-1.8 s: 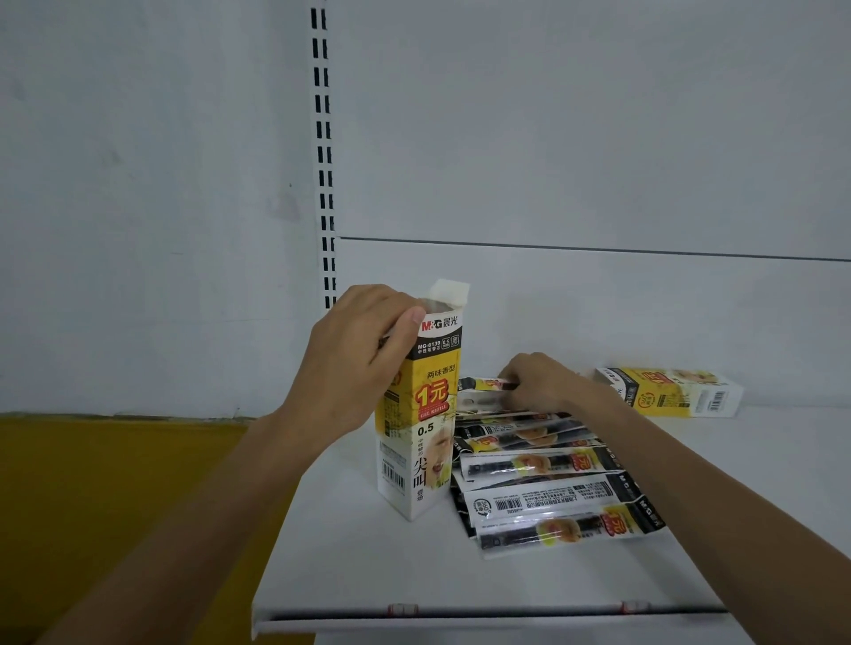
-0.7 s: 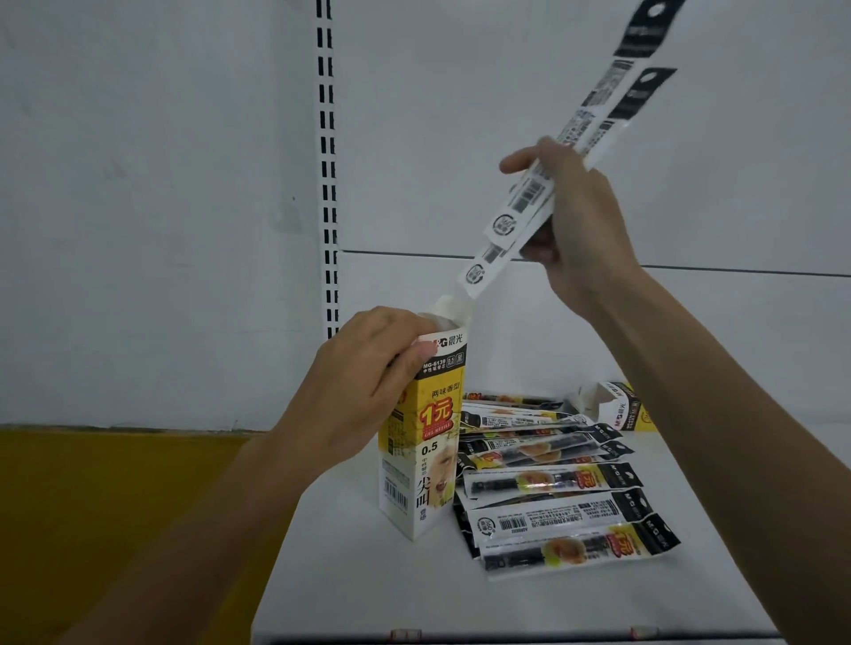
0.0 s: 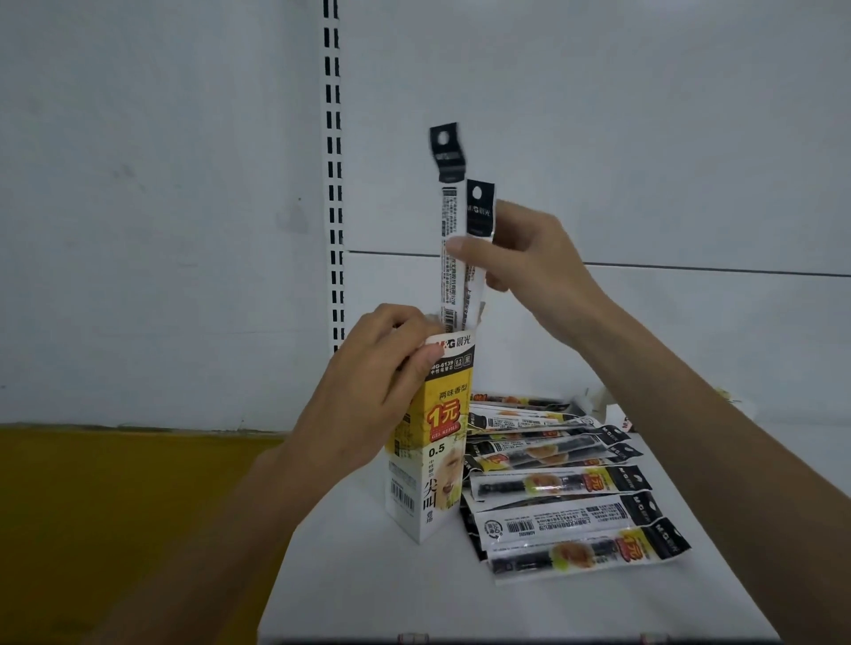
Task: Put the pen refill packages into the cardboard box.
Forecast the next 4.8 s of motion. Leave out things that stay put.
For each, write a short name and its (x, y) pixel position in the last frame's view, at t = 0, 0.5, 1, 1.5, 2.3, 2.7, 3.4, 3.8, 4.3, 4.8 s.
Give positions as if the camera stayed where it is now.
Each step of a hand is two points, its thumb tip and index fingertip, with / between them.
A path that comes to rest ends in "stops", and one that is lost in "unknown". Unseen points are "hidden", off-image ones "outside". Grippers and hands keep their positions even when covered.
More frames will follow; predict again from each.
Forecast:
bunch of pen refill packages: (461, 266) (454, 295) (429, 317) (430, 308) (439, 322) hidden hidden hidden hidden hidden
bunch of pen refill packages: hidden hidden hidden hidden hidden (503, 414) (531, 367) (535, 270) (457, 203) (452, 211)
left hand: (435, 343)/(448, 327) (458, 386)/(451, 329) (459, 383)/(439, 327) (454, 387)/(439, 319) (457, 384)/(449, 309) (455, 379)/(450, 329) (458, 382)/(454, 329) (460, 383)/(446, 340) (459, 385)/(448, 339) (459, 383)/(453, 331)
right hand: (445, 245)/(440, 233) (437, 282)/(444, 281) (437, 313)/(428, 316) (436, 269)/(416, 284) (515, 252)/(493, 266) (510, 433)/(495, 411) (522, 361)/(513, 355) (523, 281)/(522, 270) (438, 203)/(455, 201) (433, 209)/(452, 198)

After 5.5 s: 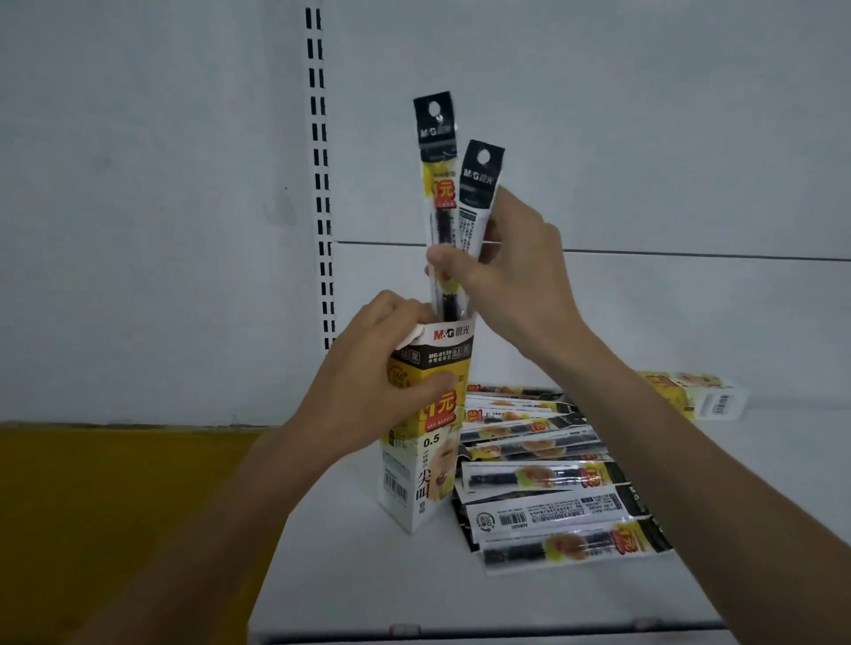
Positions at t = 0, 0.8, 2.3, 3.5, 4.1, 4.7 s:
bunch of pen refill packages: (455, 226) (439, 258) (454, 219) (430, 282) (433, 285) (440, 278)
left hand: (459, 373)/(448, 325) (451, 368)/(443, 320) (444, 377)/(398, 315) (448, 377)/(401, 314) (446, 377)/(402, 316) (458, 375)/(414, 303)
right hand: (429, 239)/(444, 208) (415, 280)/(419, 259) (425, 221)/(436, 225) (388, 304)/(411, 323) (450, 296)/(434, 261) (432, 290)/(450, 316)

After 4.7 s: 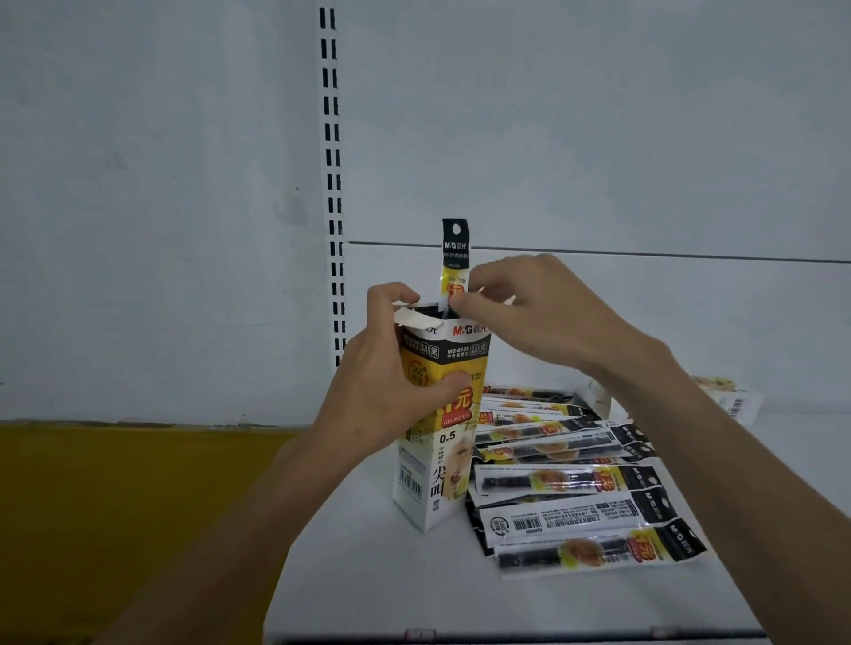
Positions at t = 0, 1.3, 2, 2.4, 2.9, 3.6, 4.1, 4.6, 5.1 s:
yellow and white cardboard box: (439, 420) (437, 421) (652, 344) (772, 454) (761, 434) (751, 435) stops
yellow and white cardboard box: (711, 400) (711, 400) (711, 400) (711, 400) (711, 391) (749, 363) (680, 342) (482, 342) (426, 392)
bunch of pen refill packages: (455, 279) (431, 312) (601, 286) hidden hidden hidden hidden hidden hidden
left hand: (472, 376)/(429, 304) (465, 367)/(424, 295) (651, 334)/(585, 248) (728, 442)/(706, 383) (737, 459)/(720, 403) (757, 451)/(719, 400) (628, 245)/(567, 215) (475, 326)/(441, 258) (406, 281)/(418, 274)
right hand: (447, 291)/(464, 317) (435, 327)/(431, 310) (663, 399)/(648, 329) (797, 465)/(743, 409) (736, 392)/(723, 359) (776, 376)/(756, 340) (675, 396)/(659, 342) (500, 399)/(480, 357) (455, 461)/(433, 426)

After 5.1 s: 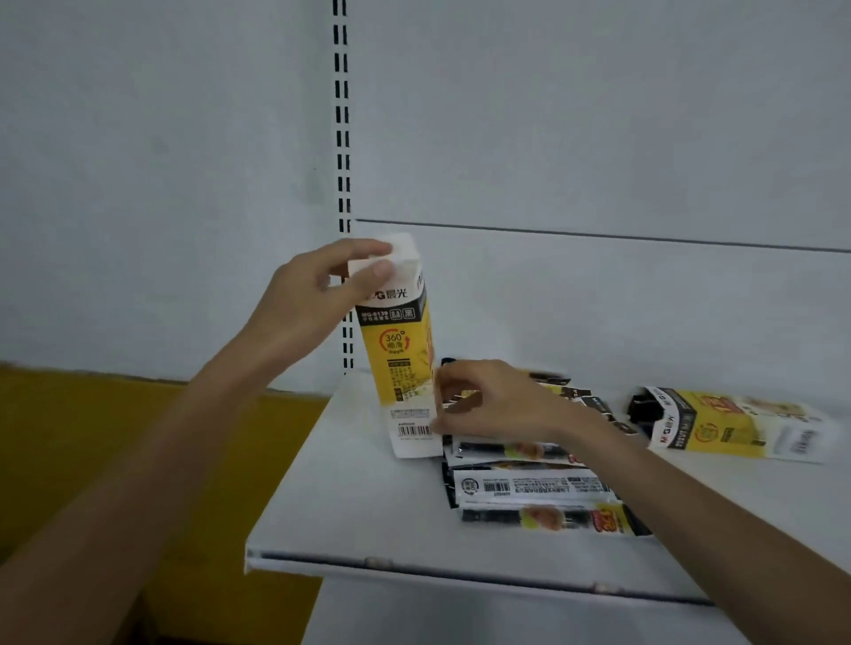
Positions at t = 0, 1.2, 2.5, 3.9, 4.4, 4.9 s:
yellow and white cardboard box: (399, 352) (407, 369) (395, 378) stops
bunch of pen refill packages: hidden (520, 424) (413, 251) (387, 287) stops
bunch of pen refill packages: hidden hidden hidden (511, 375) (534, 383) (497, 394)
left hand: (382, 249)/(398, 244) (421, 347)/(422, 296) (422, 303)/(401, 283) (395, 300)/(398, 277) stops
right hand: (431, 422)/(416, 390) (517, 433)/(509, 404) (382, 253)/(371, 229) (520, 349)/(496, 360) (494, 374)/(501, 359) (494, 401)/(465, 392)

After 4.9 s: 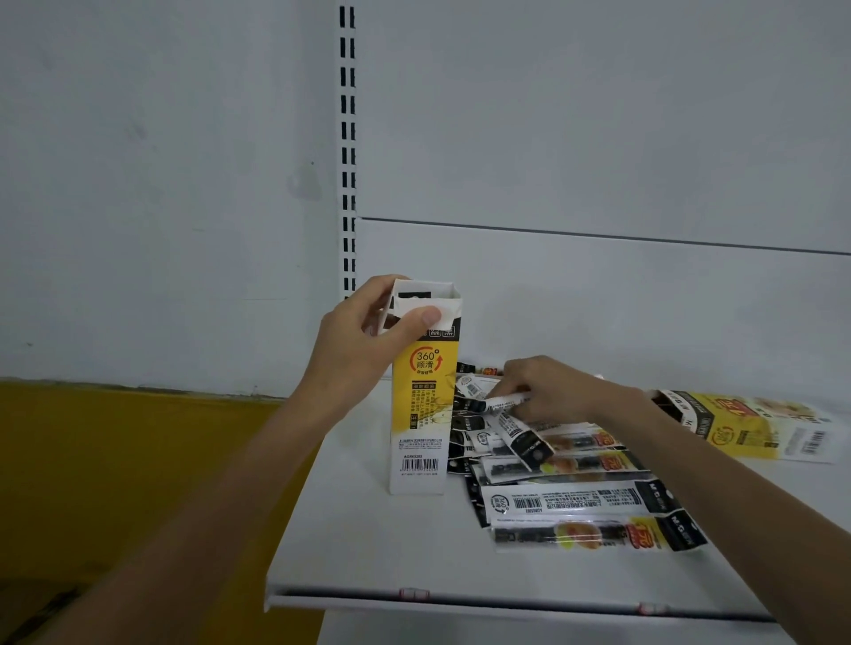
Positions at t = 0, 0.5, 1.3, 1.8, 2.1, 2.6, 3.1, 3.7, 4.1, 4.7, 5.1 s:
bunch of pen refill packages: (512, 400) (581, 217) (412, 296) (413, 292) (403, 293) (409, 292) (406, 291) (408, 294) (413, 294) (431, 316) (447, 323)
bunch of pen refill packages: hidden hidden (517, 392) (517, 392) (510, 391) (522, 389) (539, 369) (529, 387) (547, 279) (566, 130) (540, 111)
left hand: (429, 310)/(426, 285) (469, 319)/(446, 274) (424, 323)/(416, 275) (418, 308)/(412, 280) (412, 311)/(404, 283) (414, 310)/(407, 284) (415, 309)/(406, 280) (421, 318)/(410, 283) (437, 318)/(416, 275) (457, 347)/(434, 287) (457, 357)/(443, 281)
right hand: (509, 407)/(478, 399) (554, 183)/(545, 193) (460, 225)/(442, 212) (508, 404)/(505, 383) (507, 402)/(506, 392) (513, 408)/(507, 388) (514, 390)/(534, 380) (512, 411)/(515, 402) (512, 271)/(510, 285) (543, 69)/(524, 132) (476, 93)/(477, 152)

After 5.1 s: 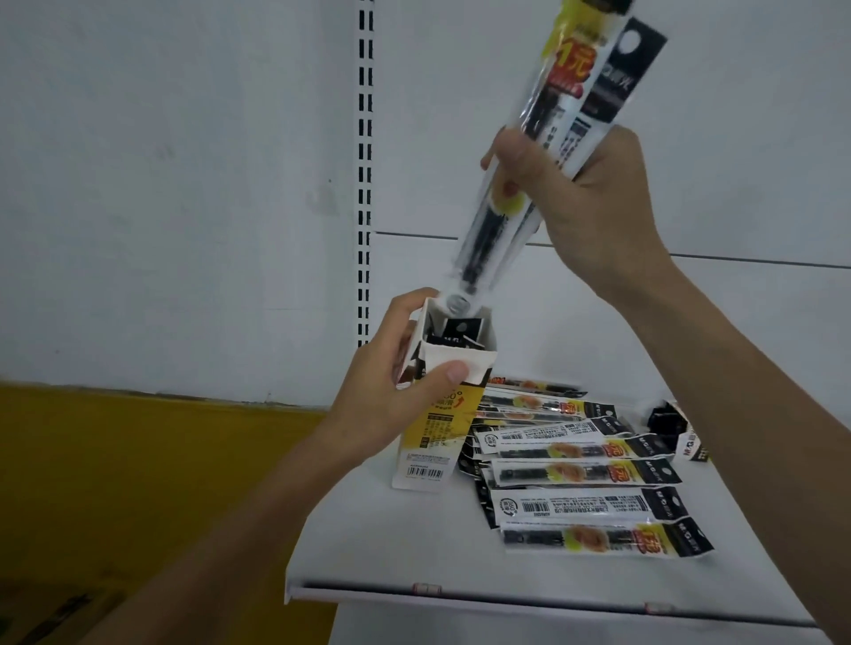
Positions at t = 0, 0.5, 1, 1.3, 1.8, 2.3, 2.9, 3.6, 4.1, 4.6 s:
bunch of pen refill packages: (545, 146) (472, 318) (437, 308) (441, 300) hidden hidden hidden hidden hidden hidden
bunch of pen refill packages: (532, 388) (532, 388) (532, 388) (523, 382) (529, 381) (555, 360) (530, 349) (567, 165) (535, 183) (484, 242)
left hand: (470, 362)/(456, 292) (471, 350)/(454, 291) (437, 328)/(427, 292) (436, 316)/(426, 288) (452, 318)/(443, 285) (445, 319)/(434, 293) (453, 324)/(448, 314) (453, 327)/(451, 308) (451, 324)/(462, 306) (462, 325)/(467, 306)
right hand: (488, 125)/(489, 176) (458, 260)/(447, 238) (527, 387)/(522, 372) (528, 389)/(524, 372) (519, 406)/(520, 391) (523, 383)/(530, 392) (508, 362)/(526, 351) (519, 169)/(525, 202) (479, 209)/(485, 215) (439, 277)/(454, 276)

